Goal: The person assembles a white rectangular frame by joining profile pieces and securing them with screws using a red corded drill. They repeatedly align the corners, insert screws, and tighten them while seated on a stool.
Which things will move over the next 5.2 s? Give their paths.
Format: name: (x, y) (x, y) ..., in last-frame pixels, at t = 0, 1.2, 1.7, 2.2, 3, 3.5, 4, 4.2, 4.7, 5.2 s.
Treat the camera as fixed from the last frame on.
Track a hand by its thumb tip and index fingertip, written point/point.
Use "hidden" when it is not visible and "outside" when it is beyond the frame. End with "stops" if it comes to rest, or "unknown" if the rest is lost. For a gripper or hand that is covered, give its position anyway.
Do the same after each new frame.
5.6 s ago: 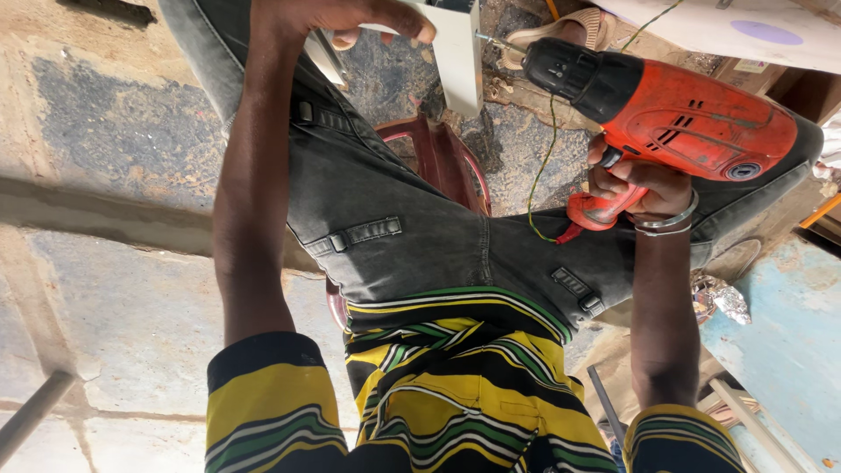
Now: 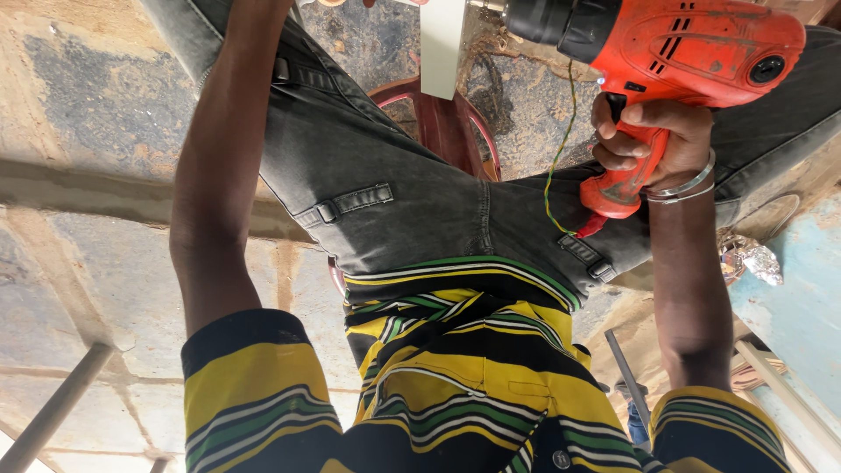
white U-shaped profile frame: hidden hidden hidden hidden outside outside (416, 9) (400, 36) (397, 36) (393, 24)
red corded drill: (683, 50) (679, 83) (676, 98) (750, 52) outside outside hidden hidden hidden hidden
metal screw: (476, 4) (460, 16) (463, 23) hidden hidden hidden hidden hidden hidden hidden
right hand: (640, 112)/(614, 98) (613, 143)/(608, 70) (615, 140)/(608, 80) (663, 109)/(652, 62) outside outside outside outside outside outside

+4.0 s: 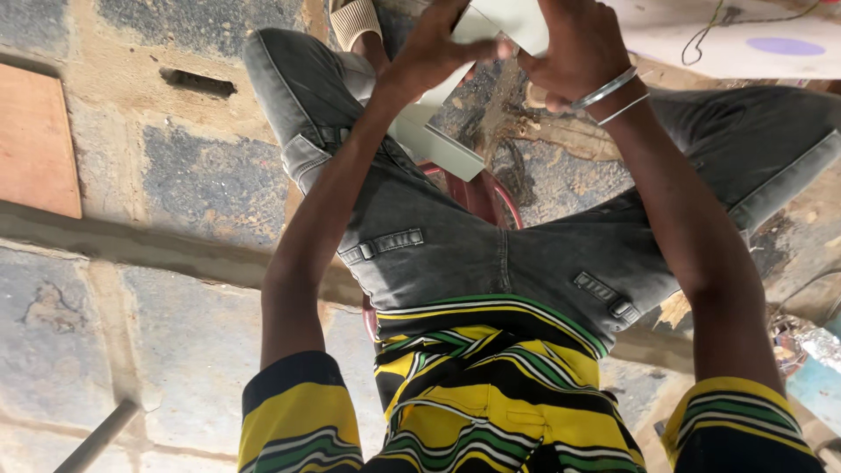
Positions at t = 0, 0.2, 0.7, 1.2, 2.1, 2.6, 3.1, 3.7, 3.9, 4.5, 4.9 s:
white U-shaped profile frame: (444, 81) (431, 103) (429, 103) (426, 95) (544, 18) (486, 100) (528, 223) (531, 244) (525, 249) stops
short white profile piece: hidden hidden hidden hidden hidden hidden (724, 114) (621, 196) (628, 194) (625, 206) (622, 206)
left hand: (507, 52)/(501, 2) (498, 51)/outside (487, 67)/(481, 70) (440, 3)/(454, 25) outside (455, 3)/outside (547, 140)/(553, 98) (566, 169)/(578, 116) (577, 165)/(585, 115) (578, 168)/(577, 135) (578, 159)/(574, 139)
right hand: (507, 51)/outside (520, 53)/(526, 11) (518, 57)/(532, 50) (536, 45)/(552, 28) outside outside (691, 113)/(726, 76) (627, 215)/(629, 196) (628, 219)/(635, 194) (624, 220)/(625, 193) (621, 215)/(625, 195)

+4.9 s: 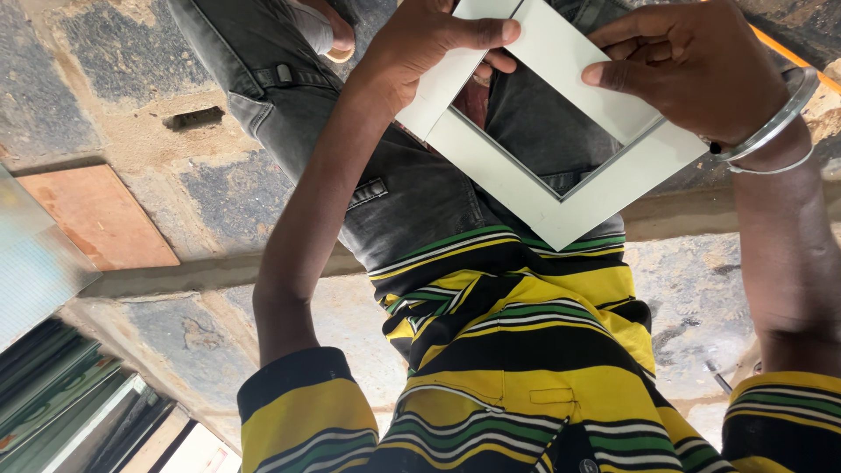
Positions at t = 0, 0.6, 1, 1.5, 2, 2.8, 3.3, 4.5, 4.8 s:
white U-shaped profile frame: (489, 171) (492, 168) (489, 157) (507, 164) (514, 166) (527, 164) (523, 160) (598, 122) (562, 130)
short white profile piece: (578, 71) (582, 79) (555, 49) (555, 47) (541, 47) (550, 43) (554, 35) (630, 86) (584, 75)
left hand: (506, 35)/(507, 9) (501, 36)/(502, 26) (460, 26)/(462, 21) (465, 40)/(459, 28) (449, 60)/(436, 35) (455, 61)/(449, 38) (451, 57)/(458, 40) (492, 131)/(481, 77) (469, 112)/(450, 68)
right hand: (590, 81)/(595, 51) (588, 79)/(594, 45) (631, 118)/(637, 55) (645, 89)/(646, 51) (614, 86)/(621, 48) (624, 65)/(619, 48) (628, 55)/(626, 36) (716, 104)/(762, 61) (649, 100)/outside

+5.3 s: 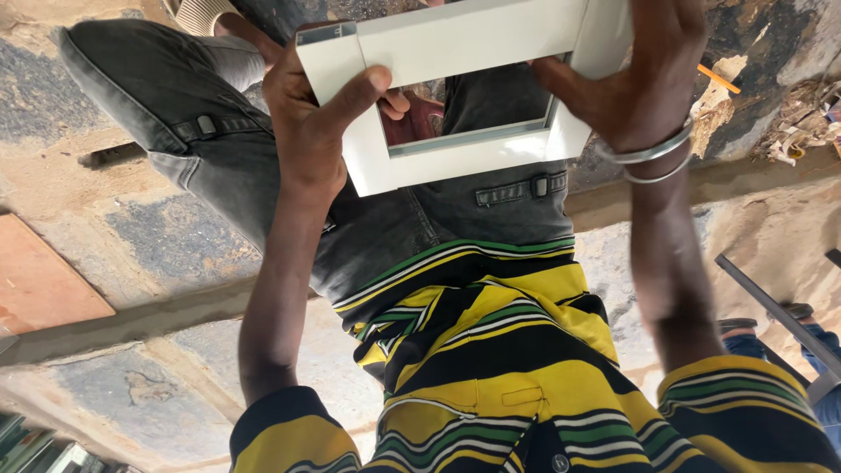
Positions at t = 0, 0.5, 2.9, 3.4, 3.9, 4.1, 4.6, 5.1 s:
white U-shaped profile frame: (467, 158) (458, 152) (467, 133) (466, 135) (470, 132) (473, 130) (462, 139) (402, 134)
short white profile piece: (470, 35) (455, 32) (430, 26) (427, 32) (426, 31) (426, 28) (440, 16) (452, 41)
left hand: (381, 78)/(373, 57) (360, 68)/(358, 54) (351, 57)/(348, 45) (352, 55)/(355, 53) (351, 60)/(349, 50) (351, 59)/(347, 47) (352, 66)/(341, 55) (360, 111)/(328, 68)
right hand: (543, 69)/outside (550, 53)/outside unknown

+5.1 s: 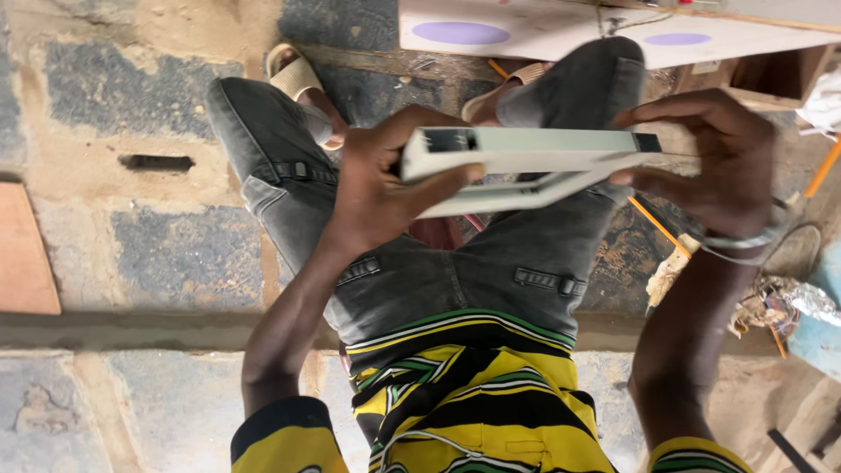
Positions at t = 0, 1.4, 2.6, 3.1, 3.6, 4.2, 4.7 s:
white U-shaped profile frame: (493, 197) (477, 181) (443, 180) (460, 210) (454, 203) (470, 198) (497, 205)
short white profile piece: (552, 145) (558, 219) (524, 239) (568, 229) (572, 225) (585, 208) (605, 213)
metal screw: hidden hidden hidden hidden hidden (702, 270) (713, 351)
left hand: (472, 173)/(463, 138) (502, 268)/(534, 200) (494, 246)/(513, 218) (524, 275)/(552, 247) (522, 265)/(541, 247) (561, 269)/(581, 230) (618, 276)/(617, 251)
right hand: (623, 182)/(643, 116) (547, 255)/(541, 192) unknown

